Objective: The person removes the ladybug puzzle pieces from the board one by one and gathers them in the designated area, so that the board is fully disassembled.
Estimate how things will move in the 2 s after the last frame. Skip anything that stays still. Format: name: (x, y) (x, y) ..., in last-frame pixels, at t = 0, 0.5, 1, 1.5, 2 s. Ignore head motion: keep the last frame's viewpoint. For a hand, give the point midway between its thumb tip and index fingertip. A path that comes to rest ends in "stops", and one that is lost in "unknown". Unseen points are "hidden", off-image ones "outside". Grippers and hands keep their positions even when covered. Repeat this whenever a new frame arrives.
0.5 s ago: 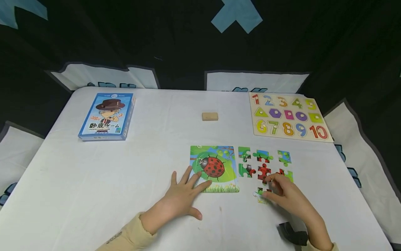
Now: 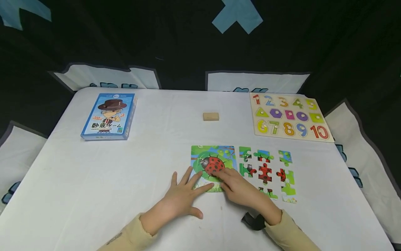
green grass puzzle corner piece: (202, 183) (201, 184) (202, 184) (202, 184) (226, 178)
left hand: (204, 199) (200, 201) (198, 204) stops
right hand: (212, 178) (206, 179) (201, 181) (198, 180) (223, 175)

